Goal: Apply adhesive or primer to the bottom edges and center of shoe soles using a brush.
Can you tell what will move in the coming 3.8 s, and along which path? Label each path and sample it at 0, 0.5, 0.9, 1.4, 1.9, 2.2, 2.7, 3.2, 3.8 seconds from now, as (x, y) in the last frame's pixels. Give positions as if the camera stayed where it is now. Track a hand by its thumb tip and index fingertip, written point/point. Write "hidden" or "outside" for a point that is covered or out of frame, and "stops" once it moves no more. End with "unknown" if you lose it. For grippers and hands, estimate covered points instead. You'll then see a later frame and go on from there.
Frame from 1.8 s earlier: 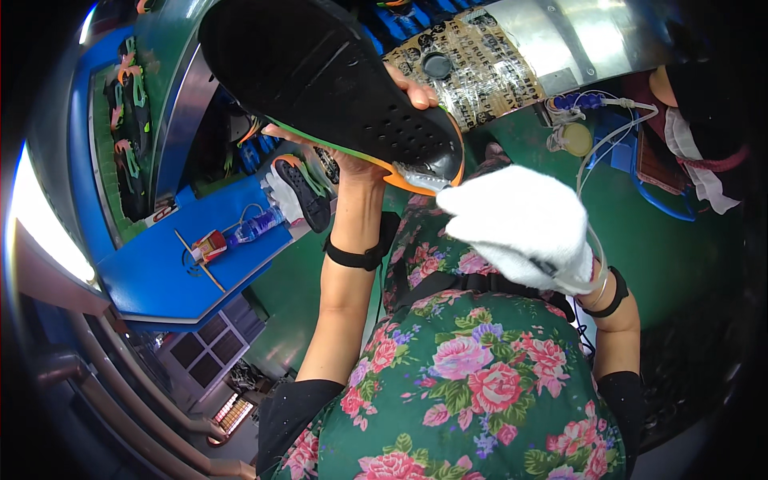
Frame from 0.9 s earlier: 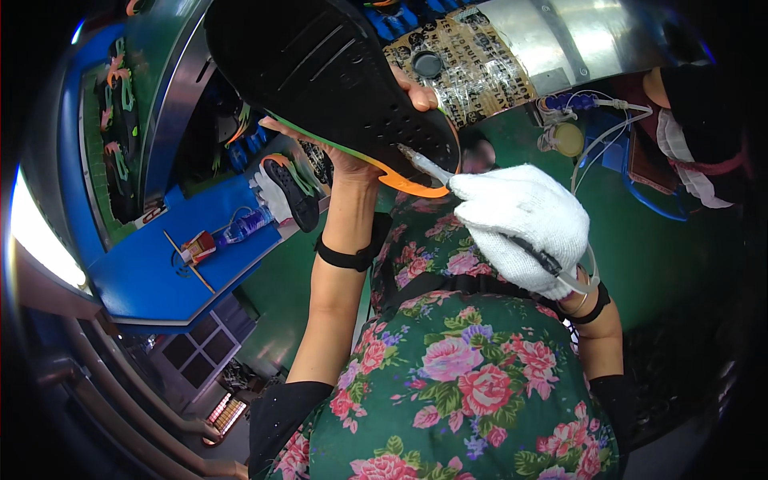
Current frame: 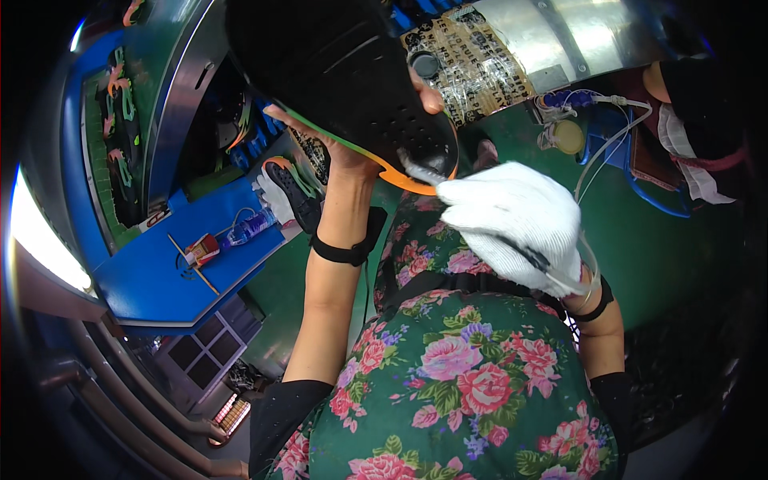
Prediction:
black sole with orange and green trim: (346, 82) (418, 85) (465, 107) (444, 111) (423, 120) (412, 119) (417, 120) (395, 100) (363, 86)
glue brush with feed tube: (434, 180) (420, 237) (432, 217) (453, 120) (434, 126) (407, 101) (387, 110) (398, 125) (404, 148)
left hand: (269, 131)/(399, 77) (295, 78)/(440, 49) (398, 63)/(459, 81) (406, 102)/(443, 94) (359, 131)/(399, 100) (351, 135)/(429, 93) (378, 130)/(456, 108) (345, 119)/(443, 81) (318, 103)/(407, 47)
right hand: (468, 228)/(453, 212) (470, 263)/(449, 255) (474, 255)/(455, 248) (484, 140)/(476, 132) (469, 158)/(457, 149) (459, 166)/(426, 147) (440, 185)/(410, 166) (439, 194)/(407, 179) (443, 212)/(414, 203)

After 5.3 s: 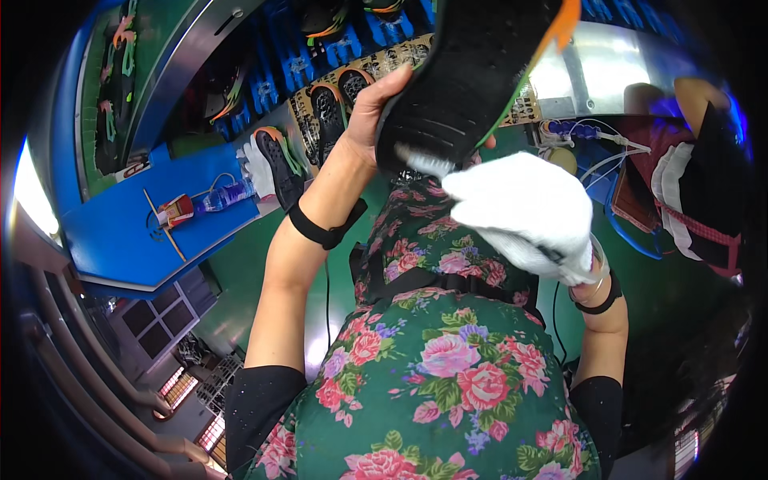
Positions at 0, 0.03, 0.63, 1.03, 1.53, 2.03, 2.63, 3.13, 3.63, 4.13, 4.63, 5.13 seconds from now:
black sole with orange and green trim: (474, 78) (477, 78) (466, 74) (444, 117) (270, 130) (284, 132) (297, 133) stops
glue brush with feed tube: (444, 172) (446, 165) (427, 174) (495, 69) (453, 145) (446, 159) (450, 154) (489, 117) (508, 108) (459, 122) (455, 127) (392, 102)
black sole with orange and green trim: hidden hidden hidden hidden hidden hidden hidden hidden outside (381, 185) (441, 165) (430, 120)
left hand: (387, 57)/(476, 68) (396, 59)/(478, 73) (412, 68)/(465, 83) (413, 103)/(479, 117) (339, 116)/(386, 101) (318, 147)/(343, 121) (330, 187)/(353, 185) (300, 11)/outside outside (357, 101)/(368, 101) (361, 134)/(454, 133) (358, 112)/(460, 93)
right hand: (470, 235)/(451, 217) (469, 226)/(451, 206) (461, 211)/(450, 199) (512, 97)/(502, 84) (470, 162)/(464, 148) (454, 166)/(449, 148) (458, 160)/(454, 140) (506, 125)/(504, 107) (525, 121)/(524, 101) (485, 153)/(479, 121) (480, 152)/(472, 117) (433, 182)/(394, 153)

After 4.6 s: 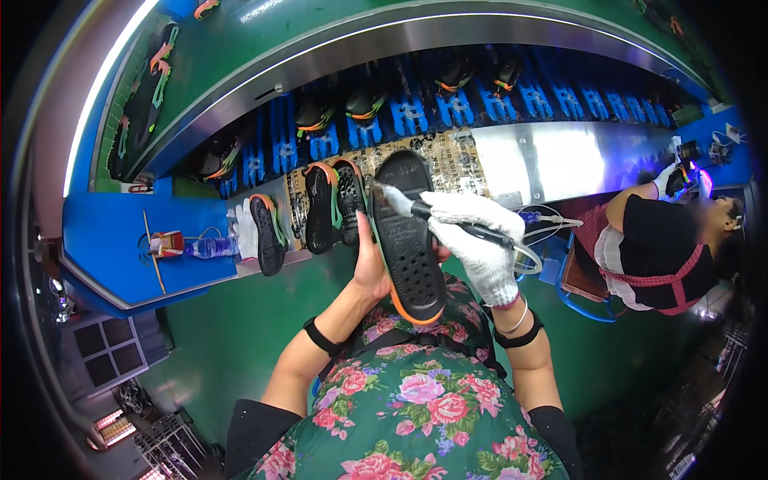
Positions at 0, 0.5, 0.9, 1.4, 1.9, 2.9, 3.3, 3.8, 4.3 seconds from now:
glue brush with feed tube: (420, 210) (384, 188) (363, 185) (351, 161) (311, 202) (342, 207) (357, 210) (367, 206) (350, 215)
black sole with orange and green trim: (408, 238) (406, 205) (382, 195) (355, 182) (322, 172) (317, 144) (323, 140) (320, 134) (328, 130)
left hand: (348, 214)/(419, 218) (354, 194)/(426, 189) (327, 181)/(408, 175) (301, 175)/(367, 153) (277, 161)/(348, 151) (254, 149)/(345, 135) (247, 158)/(348, 126) (245, 151)/(355, 131) (250, 139)/(352, 119)
right hand: (435, 228)/(432, 204) (403, 244)/(382, 220) (395, 225)/(381, 201) (372, 213)/(357, 193) (336, 235)/(326, 214) (366, 249)/(354, 225) (377, 248)/(365, 234) (388, 241)/(379, 224) (373, 258)/(359, 243)

